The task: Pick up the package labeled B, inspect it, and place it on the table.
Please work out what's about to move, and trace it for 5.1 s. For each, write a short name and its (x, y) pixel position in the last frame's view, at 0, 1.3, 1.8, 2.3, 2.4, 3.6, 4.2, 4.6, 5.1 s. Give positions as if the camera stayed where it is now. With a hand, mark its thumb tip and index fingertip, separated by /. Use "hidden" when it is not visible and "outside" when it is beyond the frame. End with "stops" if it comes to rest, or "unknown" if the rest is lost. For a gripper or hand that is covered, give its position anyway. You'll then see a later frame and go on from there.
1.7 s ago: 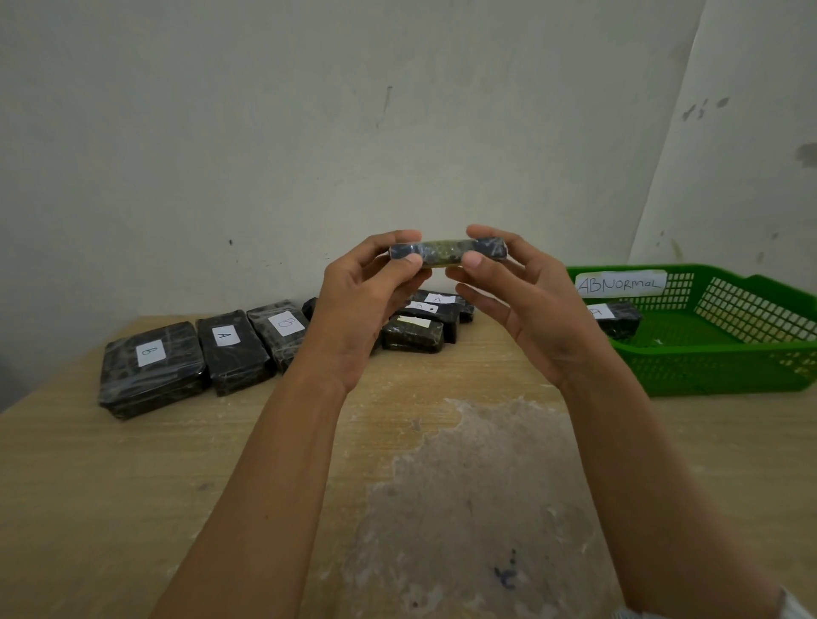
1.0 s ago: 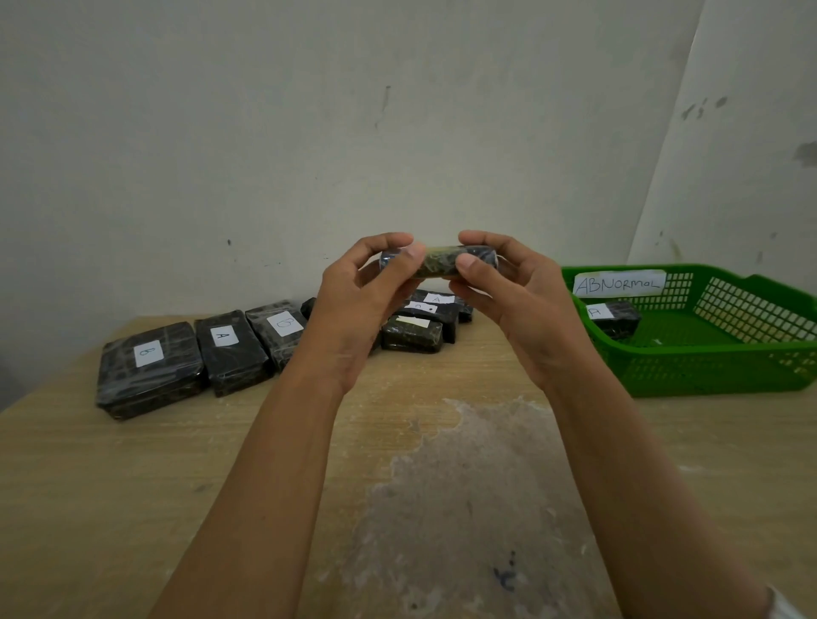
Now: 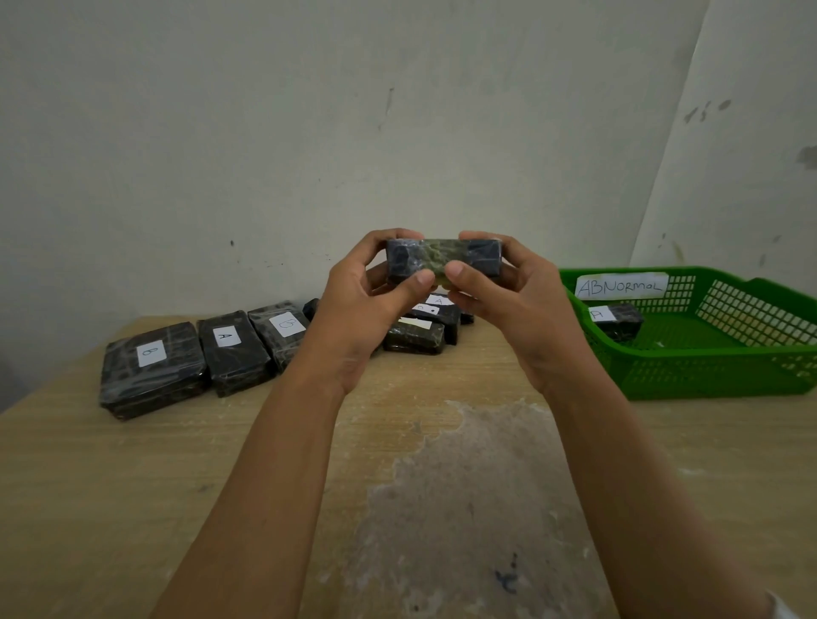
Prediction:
left hand: (430, 276)/(420, 243) (415, 249)/(424, 255) (436, 262)/(429, 250) (406, 247)/(414, 241) (410, 244)/(423, 239) (434, 261)/(437, 254) (431, 277)/(433, 242) (436, 283)/(440, 243) (434, 259)/(441, 252)
right hand: (453, 268)/(459, 241) (463, 273)/(454, 244) (454, 264)/(460, 249) (481, 257)/(460, 243) (486, 259)/(464, 242) (461, 268)/(456, 253) (478, 242)/(456, 227) (461, 258)/(446, 244) (456, 266)/(444, 253)

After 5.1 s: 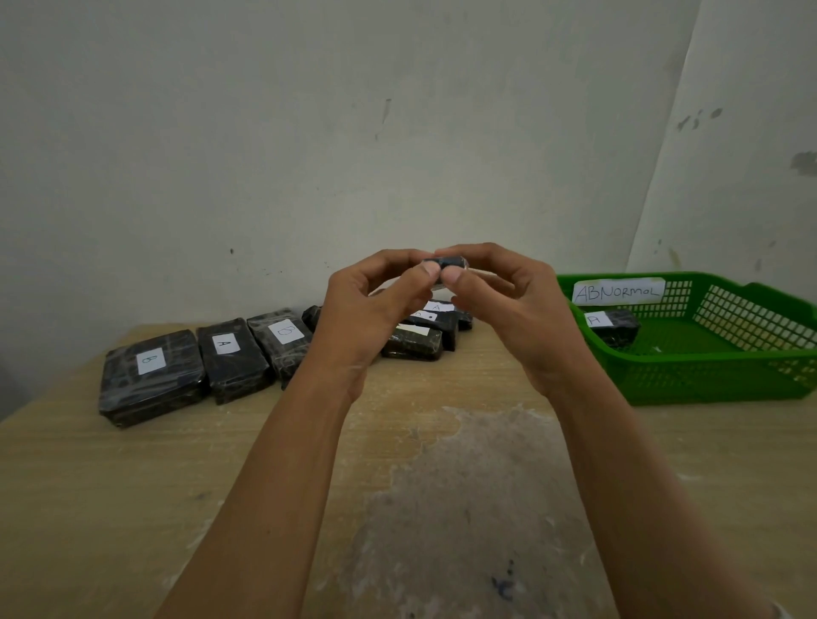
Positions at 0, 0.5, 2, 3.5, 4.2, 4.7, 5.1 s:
slim black package with yellow B label: (446, 267) (442, 295) (793, 423) (781, 420) stops
square black package with white B label: (294, 383) (294, 383) (294, 383) (330, 386) (424, 284) (436, 270) (441, 271)
left hand: (428, 266)/(435, 259) (418, 301)/(425, 286) (689, 457)/(680, 444) (338, 412)/(317, 380) (407, 305)/(396, 246) (431, 285)/(412, 231) (427, 276)/(424, 243)
right hand: (449, 273)/(438, 260) (466, 270)/(469, 258) (795, 432)/(781, 392) (380, 406)/(376, 397) (439, 296)/(440, 281) (437, 287)/(442, 266) (446, 275)/(446, 263)

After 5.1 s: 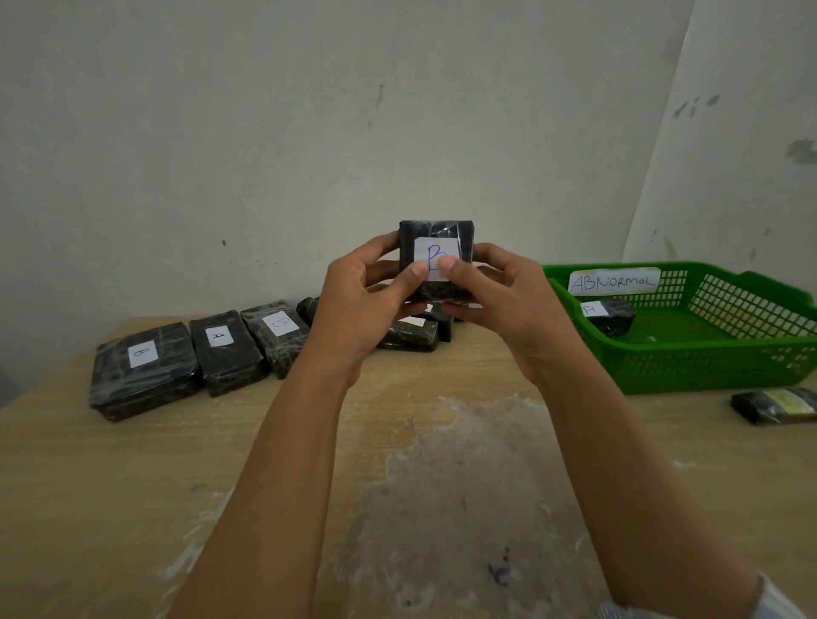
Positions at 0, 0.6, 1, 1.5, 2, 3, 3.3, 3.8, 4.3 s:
square black package with white B label: (437, 260) (433, 276) (426, 270) (435, 274) (436, 259) (424, 264) (426, 263) (428, 270) (427, 279)
left hand: (423, 264)/(419, 230) (423, 261)/(425, 253) (422, 274)/(417, 252) (427, 274)/(424, 255) (424, 258)/(421, 246) (417, 277)/(401, 238) (424, 289)/(404, 220) (417, 280)/(414, 255) (416, 272)/(415, 260)
right hand: (442, 263)/(442, 251) (452, 251)/(440, 263) (436, 294)/(435, 264) (449, 271)/(441, 258) (448, 285)/(446, 248) (440, 290)/(452, 222) (440, 283)/(441, 254) (440, 276)/(440, 261) (447, 263)/(440, 272)

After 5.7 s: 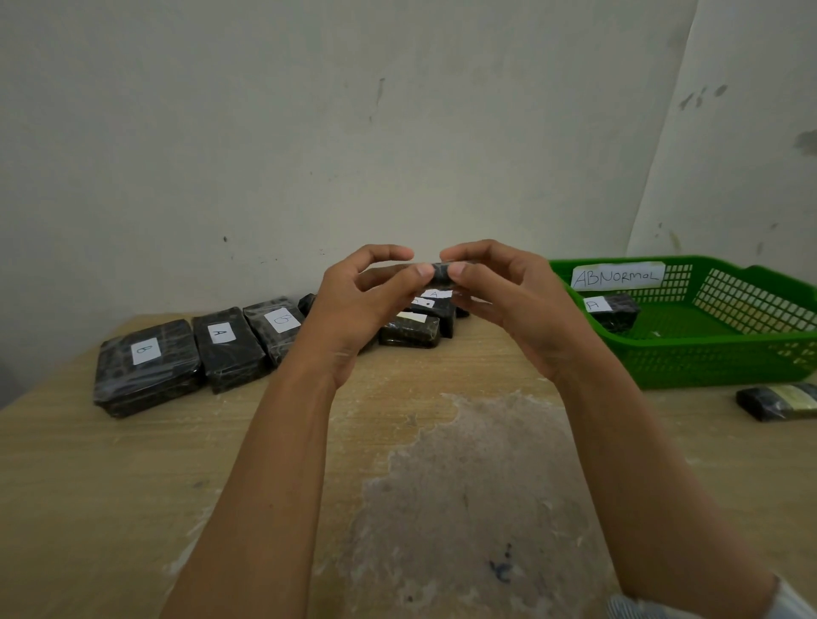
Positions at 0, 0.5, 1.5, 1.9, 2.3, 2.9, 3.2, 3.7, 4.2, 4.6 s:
square black package with white B label: (439, 273) (434, 261) (436, 265) (434, 264) (432, 265) (441, 269) (438, 272) (434, 271) (496, 299) (634, 391)
left hand: (430, 271)/(414, 262) (417, 259)/(419, 256) (425, 267)/(412, 253) (414, 257)/(401, 240) (415, 284)/(419, 248) (425, 261)/(420, 255) (430, 255)/(429, 256) (413, 270)/(409, 260) (456, 289)/(462, 300) (574, 394)/(568, 399)
right hand: (451, 270)/(443, 262) (472, 255)/(450, 236) (445, 269)/(449, 251) (456, 289)/(466, 215) (459, 250)/(435, 253) (455, 267)/(435, 268) (451, 266)/(439, 271) (457, 257)/(445, 262) (483, 328)/(510, 271) (648, 416)/(674, 385)

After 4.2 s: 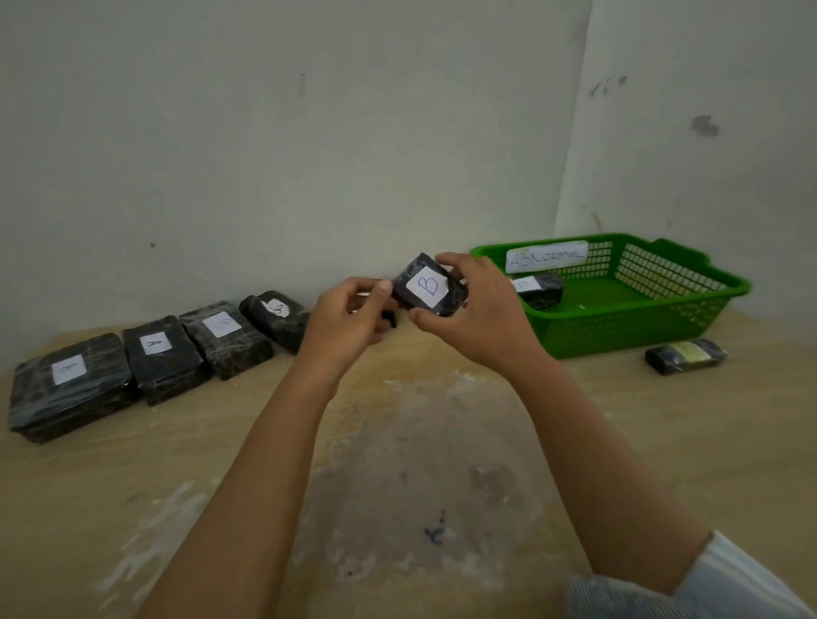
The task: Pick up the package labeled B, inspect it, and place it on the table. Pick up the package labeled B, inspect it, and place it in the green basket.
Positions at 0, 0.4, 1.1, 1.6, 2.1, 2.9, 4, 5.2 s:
square black package with white B label: (429, 286) (562, 361) (609, 365) (625, 372) stops
long lumpy black package with white B label: (277, 318) (277, 318) (277, 318) (277, 318) (279, 316) (296, 264) (366, 240) (369, 251)
left hand: (381, 279)/(389, 289) (503, 368)/(500, 373) (511, 390)/(509, 380) (364, 373)/(369, 374) (270, 388)/(275, 385) (236, 246)/(256, 265) (341, 237)/(297, 219) (329, 235)/(307, 232)
right hand: (409, 314)/(432, 258) (564, 380)/(585, 350) (613, 354)/(633, 339) (392, 389)/(391, 377) (278, 344)/(299, 311) (353, 302)/(337, 261) (386, 230)/(410, 206) (410, 225)/(412, 220)

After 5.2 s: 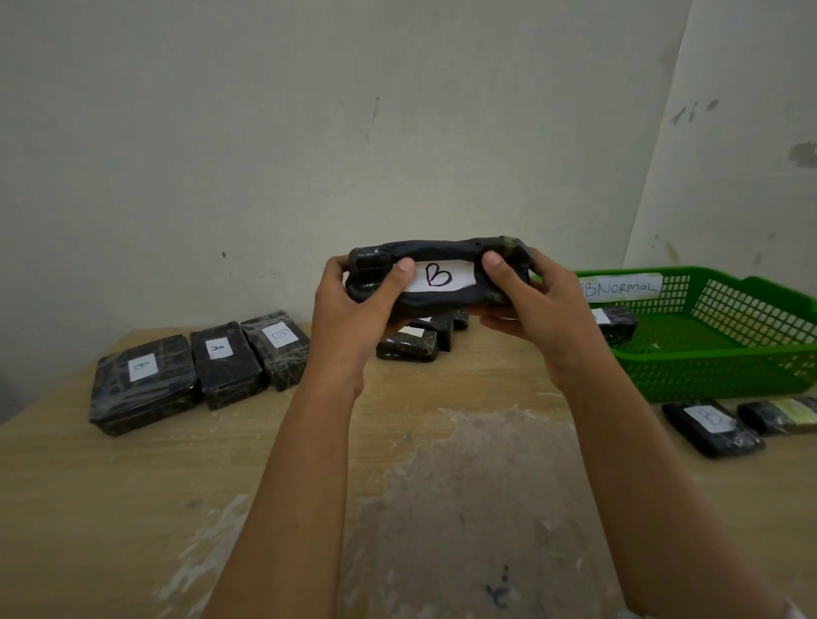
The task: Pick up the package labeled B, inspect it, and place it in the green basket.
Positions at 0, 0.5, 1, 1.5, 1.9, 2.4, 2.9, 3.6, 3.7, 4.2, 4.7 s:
long lumpy black package with white B label: (438, 276) (447, 271) (438, 268) (453, 270) (443, 261) (442, 269) (441, 266) (439, 263) (440, 263) (448, 266) (439, 270)
left hand: (405, 259)/(380, 254) (420, 275)/(389, 261) (412, 277)/(399, 268) (420, 260)/(407, 258) (415, 287)/(386, 248) (423, 279)/(386, 245) (393, 262)/(379, 239) (400, 272)/(370, 243) (414, 274)/(368, 242) (415, 256)/(377, 238) (403, 279)/(376, 233)
right hand: (489, 253)/(489, 247) (473, 280)/(489, 250) (488, 283)/(486, 244) (480, 285)/(501, 224) (463, 280)/(487, 242) (451, 278)/(490, 247) (479, 255)/(488, 249) (458, 279)/(489, 245) (458, 283)/(493, 242) (459, 287)/(503, 238) (460, 263)/(481, 254)

